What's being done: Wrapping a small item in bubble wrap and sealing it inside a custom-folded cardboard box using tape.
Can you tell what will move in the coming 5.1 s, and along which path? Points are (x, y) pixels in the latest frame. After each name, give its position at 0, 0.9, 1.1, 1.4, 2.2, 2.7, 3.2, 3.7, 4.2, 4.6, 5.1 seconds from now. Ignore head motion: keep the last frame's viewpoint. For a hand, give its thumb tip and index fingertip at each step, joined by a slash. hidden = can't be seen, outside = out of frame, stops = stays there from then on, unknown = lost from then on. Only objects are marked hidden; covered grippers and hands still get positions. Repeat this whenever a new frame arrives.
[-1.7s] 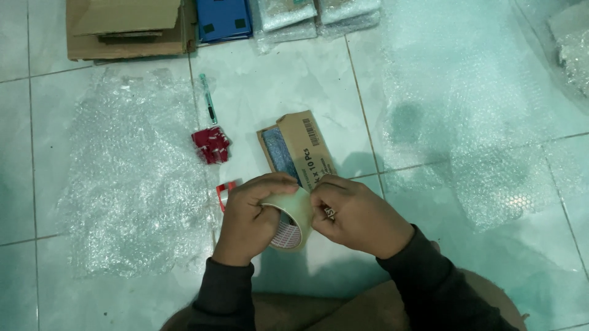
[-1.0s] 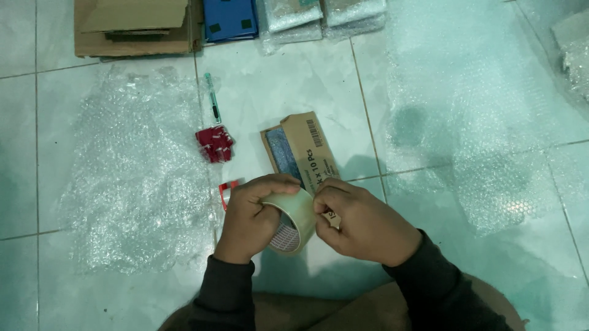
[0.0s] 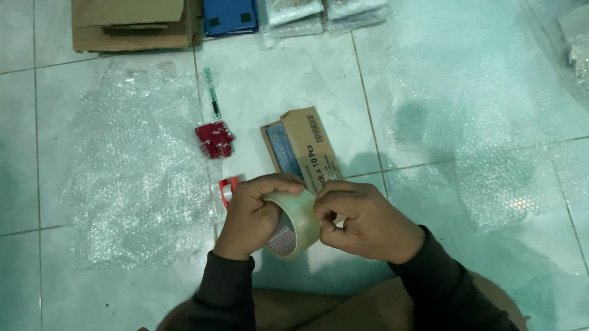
clear packing tape roll: (294, 224) (290, 223) (292, 222) (294, 222) (305, 187) (314, 189) (313, 185) (313, 182) (306, 167) (298, 163) (296, 164)
left hand: (268, 206)/(301, 191) (268, 202)/(298, 187) (271, 202)/(300, 185) (273, 203)/(301, 186) (311, 209)/(295, 168) (312, 209)/(315, 201) (311, 209)/(308, 192) (312, 210)/(295, 180) (319, 208)/(296, 175) (313, 204)/(304, 211) (318, 198)/(305, 218)
right hand: (321, 218)/(325, 226) (314, 213)/(306, 215) (314, 214)/(305, 215) (311, 219)/(314, 214) (315, 197)/(315, 196) (324, 194)/(321, 192) (387, 143)/(379, 130) (402, 138)/(393, 122) (313, 207)/(329, 182) (314, 204)/(316, 189) (316, 202)/(316, 175)

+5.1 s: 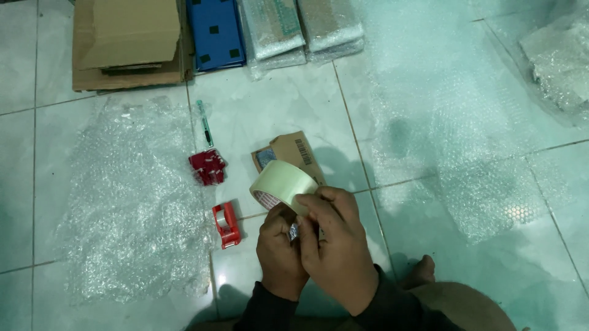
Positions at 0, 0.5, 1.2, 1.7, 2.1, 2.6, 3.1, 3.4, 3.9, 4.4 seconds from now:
clear packing tape roll: (284, 188) (288, 189) (286, 192) (283, 191) (287, 191) (290, 186) (297, 188) (296, 200) (302, 212) (307, 223)
left hand: (307, 220)/(296, 239) (308, 222)/(298, 240) (309, 223)/(301, 236) (303, 224)/(293, 237) (307, 222)/(300, 235) (309, 217)/(299, 226) (313, 216)/(298, 214) (312, 216)/(305, 197) (315, 217)/(311, 209) (307, 220)/(307, 219)
right hand: (304, 223)/(301, 197) (305, 223)/(298, 204) (308, 224)/(300, 204) (302, 222)/(304, 196) (304, 223)/(300, 206) (306, 211)/(304, 193) (315, 207)/(312, 207) (319, 202)/(313, 205) (321, 202)/(317, 202) (314, 220)/(309, 211)

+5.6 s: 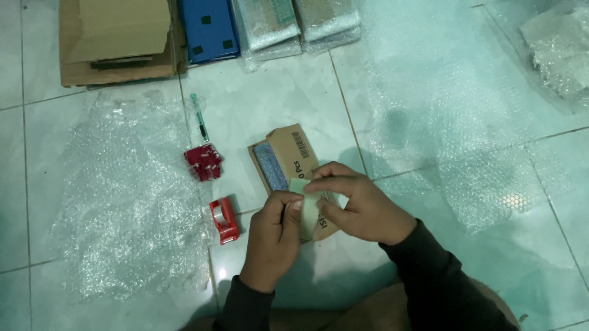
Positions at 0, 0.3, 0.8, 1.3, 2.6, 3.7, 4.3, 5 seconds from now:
clear packing tape roll: (306, 208) (308, 207) (307, 206) (304, 211) (314, 279) (300, 217) (299, 216) (294, 213)
left hand: (297, 206)/(302, 203) (303, 211)/(308, 207) (297, 204)/(299, 202) (293, 199)/(297, 201) (312, 257)/(315, 264) (296, 203)/(299, 199) (293, 202)/(296, 200) (282, 197)/(285, 193)
right hand: (325, 207)/(307, 193) (316, 204)/(311, 203) (318, 213)/(313, 196) (316, 201)/(316, 200) (391, 135)/(389, 137) (360, 164)/(369, 168) (366, 161)/(360, 169) (392, 145)/(383, 129)

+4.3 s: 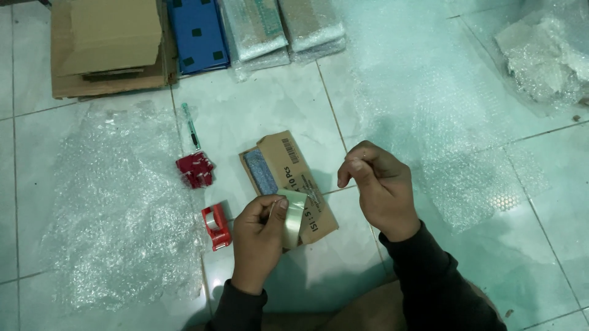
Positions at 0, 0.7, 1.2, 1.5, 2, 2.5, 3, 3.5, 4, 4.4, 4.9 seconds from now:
clear packing tape roll: (290, 219) (285, 216) (286, 205) (292, 201) (296, 208) (293, 212) (299, 220) (301, 222) (300, 226) (300, 224) (336, 219)
left hand: (284, 205)/(286, 203) (273, 201)/(276, 196) (286, 204)/(284, 196) (292, 206)/(285, 186) (292, 206)/(296, 201) (287, 211)/(293, 211) (291, 204)/(302, 200) (290, 208)/(294, 195) (291, 214)/(292, 209) (275, 204)/(267, 178) (263, 209)/(259, 200)
right hand: (351, 162)/(346, 169) (377, 146)/(368, 131) (298, 206)/(294, 198) (300, 197)/(298, 194) (300, 209)/(309, 163) (296, 208)/(294, 202) (298, 200)/(292, 195) (299, 210)/(292, 190) (300, 211)/(297, 205) (307, 187)/(298, 204) (325, 175)/(324, 181)

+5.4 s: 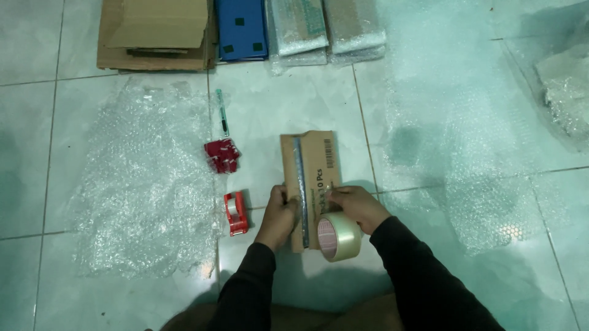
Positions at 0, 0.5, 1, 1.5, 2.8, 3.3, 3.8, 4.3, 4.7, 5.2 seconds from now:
clear packing tape roll: (340, 236) (344, 242) (362, 226) (346, 252) (386, 282) (376, 278) (373, 273) (361, 265) (335, 236) (346, 268)
folded cardboard package with blue item inside: (311, 188) (316, 176) (323, 179) (336, 197) (312, 189) (310, 187) (308, 184) (307, 179) (278, 170) (277, 168)
left hand: (293, 199)/(294, 190) (301, 196)/(301, 180) (302, 205)/(304, 185) (314, 213)/(315, 190) (322, 220)/(335, 206) (330, 212)/(333, 212) (333, 213)/(331, 214) (332, 212)/(328, 214) (295, 197)/(297, 189) (290, 195)/(292, 199)
right hand: (328, 192)/(329, 194) (340, 188)/(335, 195) (366, 180)/(355, 186) (359, 186)/(346, 197) (359, 232)/(369, 255) (353, 222)/(362, 244) (348, 222)/(364, 243) (341, 228)/(365, 235) (336, 249)/(347, 218) (344, 242)/(341, 258)

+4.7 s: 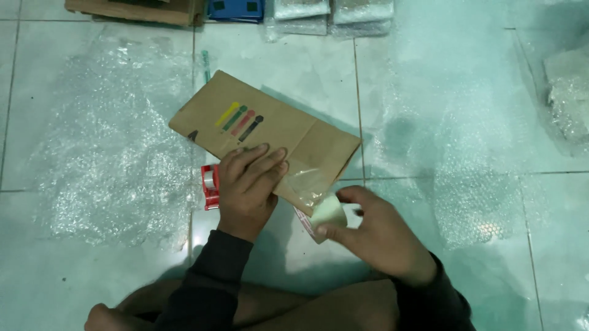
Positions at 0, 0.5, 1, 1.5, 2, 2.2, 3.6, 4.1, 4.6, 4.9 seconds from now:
clear packing tape roll: (322, 218) (331, 253) (330, 253) (340, 253) (344, 249) (347, 249) (346, 245) (347, 246) (328, 222) (330, 218)
folded cardboard package with blue item inside: (266, 141) (267, 138) (260, 135) (275, 150) (274, 149) (273, 149) (280, 160) (279, 158) (281, 162) (296, 159)
left hand: (282, 172)/(285, 164) (277, 170)/(278, 174) (285, 172)/(282, 176) (296, 182)/(292, 184) (295, 184)/(298, 180) (293, 187)/(302, 181) (294, 194)/(300, 188) (296, 196)/(301, 189) (275, 180)/(283, 171) (271, 182)/(280, 160)
right hand: (322, 232)/(335, 199) (332, 226)/(327, 242) (331, 219)/(318, 226) (328, 209)/(325, 222) (327, 195)/(331, 212) (331, 198)/(338, 214) (326, 217)/(322, 193) (323, 219)/(324, 178) (326, 232)/(340, 185) (334, 257)/(363, 182)

